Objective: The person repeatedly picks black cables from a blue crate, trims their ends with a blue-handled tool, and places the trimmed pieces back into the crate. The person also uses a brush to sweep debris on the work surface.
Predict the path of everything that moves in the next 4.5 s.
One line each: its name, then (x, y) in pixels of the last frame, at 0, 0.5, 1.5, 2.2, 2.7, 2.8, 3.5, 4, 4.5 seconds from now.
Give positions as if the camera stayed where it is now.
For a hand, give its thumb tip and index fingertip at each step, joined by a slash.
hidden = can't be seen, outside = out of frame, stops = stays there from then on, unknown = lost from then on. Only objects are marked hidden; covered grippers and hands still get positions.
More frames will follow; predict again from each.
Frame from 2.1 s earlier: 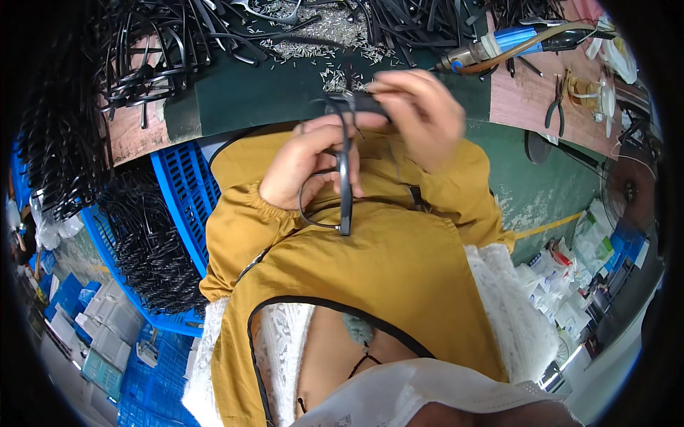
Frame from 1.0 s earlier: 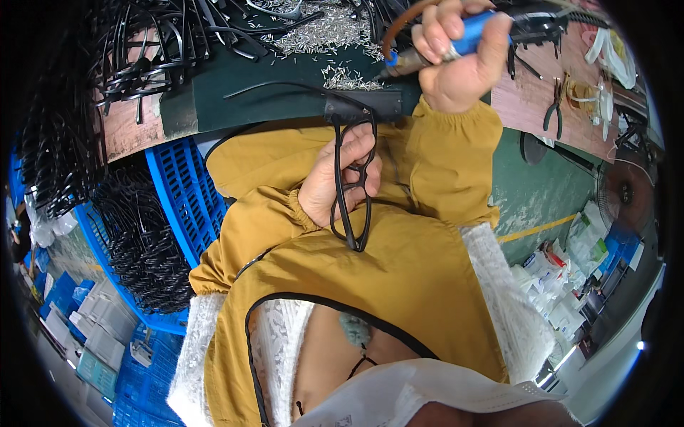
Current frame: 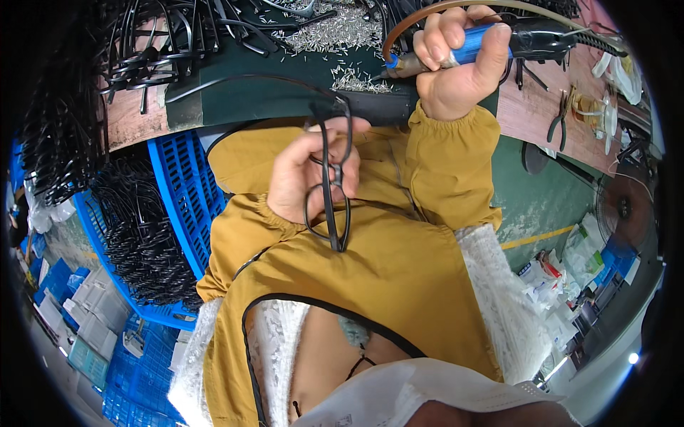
black eyeglass frame: (332, 176) (323, 145) (338, 169) (87, 132) hidden hidden hidden hidden hidden
blue and black electric screwdriver: (481, 44) (479, 30) (454, 45) (520, 59) (523, 55) (523, 55) hidden hidden hidden
small bunch of black eyeglass frames: (150, 53) (150, 53) (150, 53) (150, 53) (135, 72) (145, 76) (119, 47) hidden hidden
left hand: (325, 126)/(363, 125) (351, 126)/(343, 105) (335, 162)/(361, 146) (111, 151)/(93, 148) (128, 110)/(85, 94) (131, 106)/(107, 104) (94, 120)/(90, 103) unknown
right hand: (521, 22)/(490, 7) (520, 5)/outside (472, 8)/(441, 6) (551, 52)/(530, 34) (526, 47)/(510, 29) (528, 51)/(518, 38) (153, 49)/(124, 44) unknown

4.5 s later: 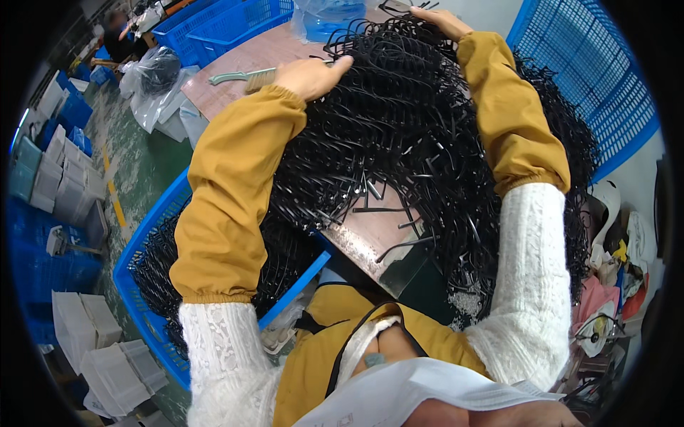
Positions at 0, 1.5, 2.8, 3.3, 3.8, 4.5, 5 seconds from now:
large stack of black eyeglass frames: (390, 75) (173, 172) (174, 265) (179, 304) (161, 265) (174, 287) (183, 303)
left hand: (347, 59)/(312, 81) (143, 208)/(135, 185) (152, 290)/(139, 271) (162, 340)/(152, 332) (226, 196)/(218, 170) (241, 275)/(256, 249) (166, 333)/(157, 336)
right hand: outside (134, 113)/(154, 104) (156, 262)/(164, 244) (176, 318)/(177, 304) (181, 312)/(183, 303) (184, 306)/(187, 291) (179, 310)/(178, 287)

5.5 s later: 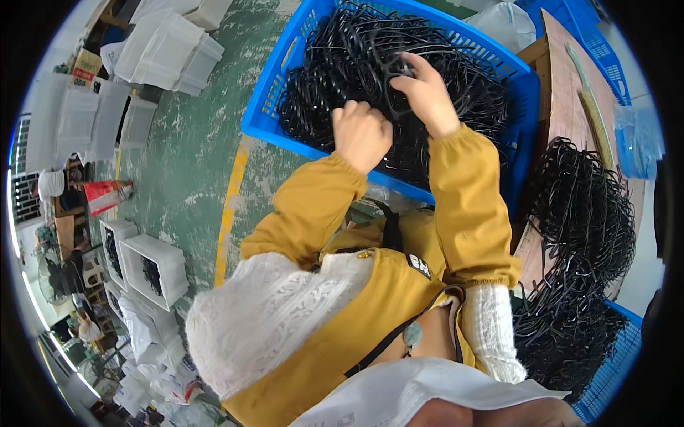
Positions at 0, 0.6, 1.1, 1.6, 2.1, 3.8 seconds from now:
large stack of black eyeglass frames: (358, 75) (343, 84) (405, 45) (493, 62) (495, 72) (650, 197)
left hand: (381, 120)/(376, 127) (302, 84)/(281, 77) (348, 40)/(361, 32) (454, 64)/(460, 72) (472, 78)/(450, 75) (499, 125)/(501, 109)
right hand: (392, 81)/(397, 57) (373, 99)/(372, 78) (450, 74)/(445, 31) (510, 61)/(511, 49) (506, 78)/(506, 66) unknown

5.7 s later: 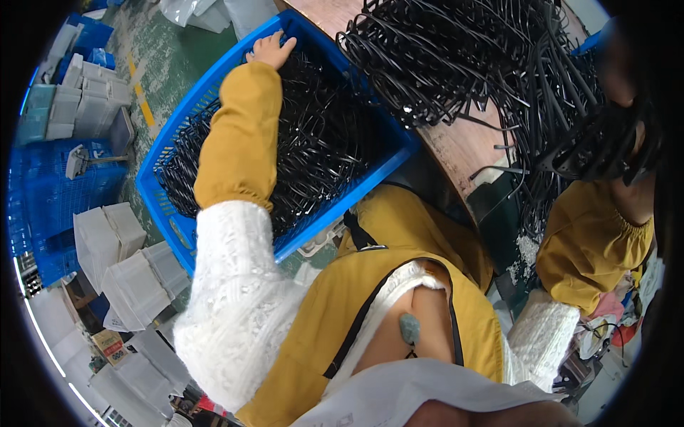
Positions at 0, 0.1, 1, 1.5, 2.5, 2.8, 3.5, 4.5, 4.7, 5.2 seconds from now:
large stack of black eyeglass frames: hidden hidden (523, 142) (543, 148) (307, 156) (329, 148) (347, 151) (347, 151) hidden hidden
black eyeglass frame: hidden (278, 50) (271, 111) (327, 114) hidden hidden hidden hidden hidden hidden
stack of black eyeglass frames: hidden hidden hidden hidden (455, 40) (455, 40) (476, 16) (610, 65) (291, 126) (279, 124)
left hand: (294, 40)/(280, 32) (288, 48)/(272, 35) (247, 135)/(260, 135) (310, 145)/(323, 131) (312, 171)/(311, 158) (324, 135)/(326, 118) (331, 115)/(316, 99) (355, 146)/(344, 124) (162, 245)/(150, 179) (226, 116)/(221, 109)

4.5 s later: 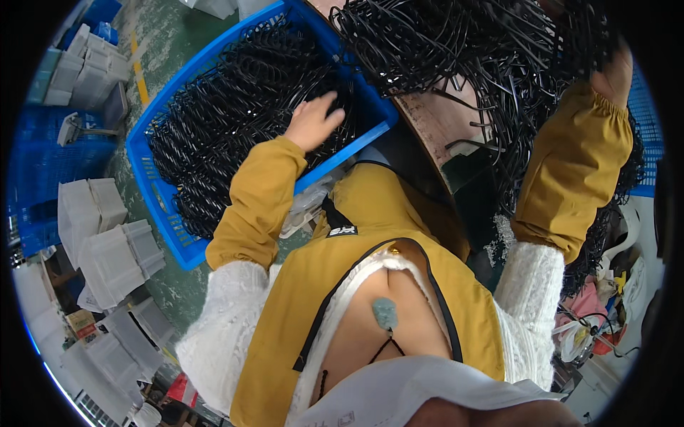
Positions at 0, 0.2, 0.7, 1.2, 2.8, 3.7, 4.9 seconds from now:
stack of black eyeglass frames: (572, 32) (279, 57) (269, 84) (359, 94) (266, 69) (309, 85) (305, 84)
left hand: (336, 110)/(328, 91) (146, 136)/(150, 92) (225, 62)/(221, 58) (224, 73)/(238, 75) (317, 91)/(312, 77) (315, 100)/(311, 108) (317, 99)/(312, 106)

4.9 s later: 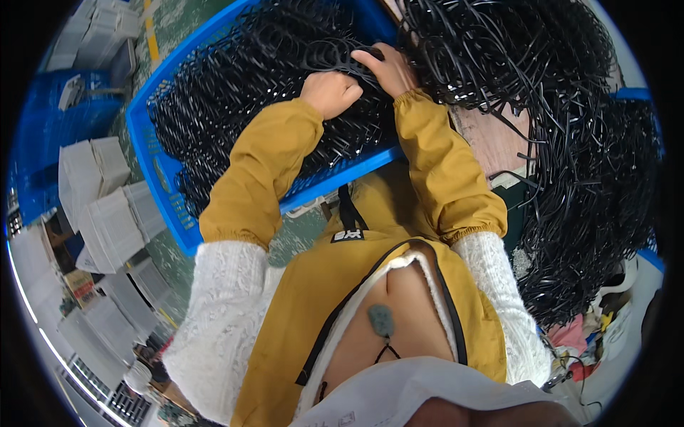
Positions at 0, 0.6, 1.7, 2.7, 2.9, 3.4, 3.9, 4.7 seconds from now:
stack of black eyeglass frames: (337, 64) (346, 71) (343, 79) (344, 68) (337, 75) (353, 82) (339, 73) (318, 141)
left hand: (353, 89)/(345, 95) (374, 120)/(370, 104) (335, 7)/(329, 4) (334, 16)/(328, 7) (306, 0)/outside (340, 52)/(331, 35) (266, 68)/(271, 52) (535, 96)/(497, 23)
right hand: (354, 53)/(371, 58) (370, 68)/(383, 70) (368, 77)/(376, 78) (371, 69)/(379, 70) (366, 73)/(379, 68) (365, 75)/(377, 81) (353, 83)/(364, 82) (553, 67)/(558, 67)

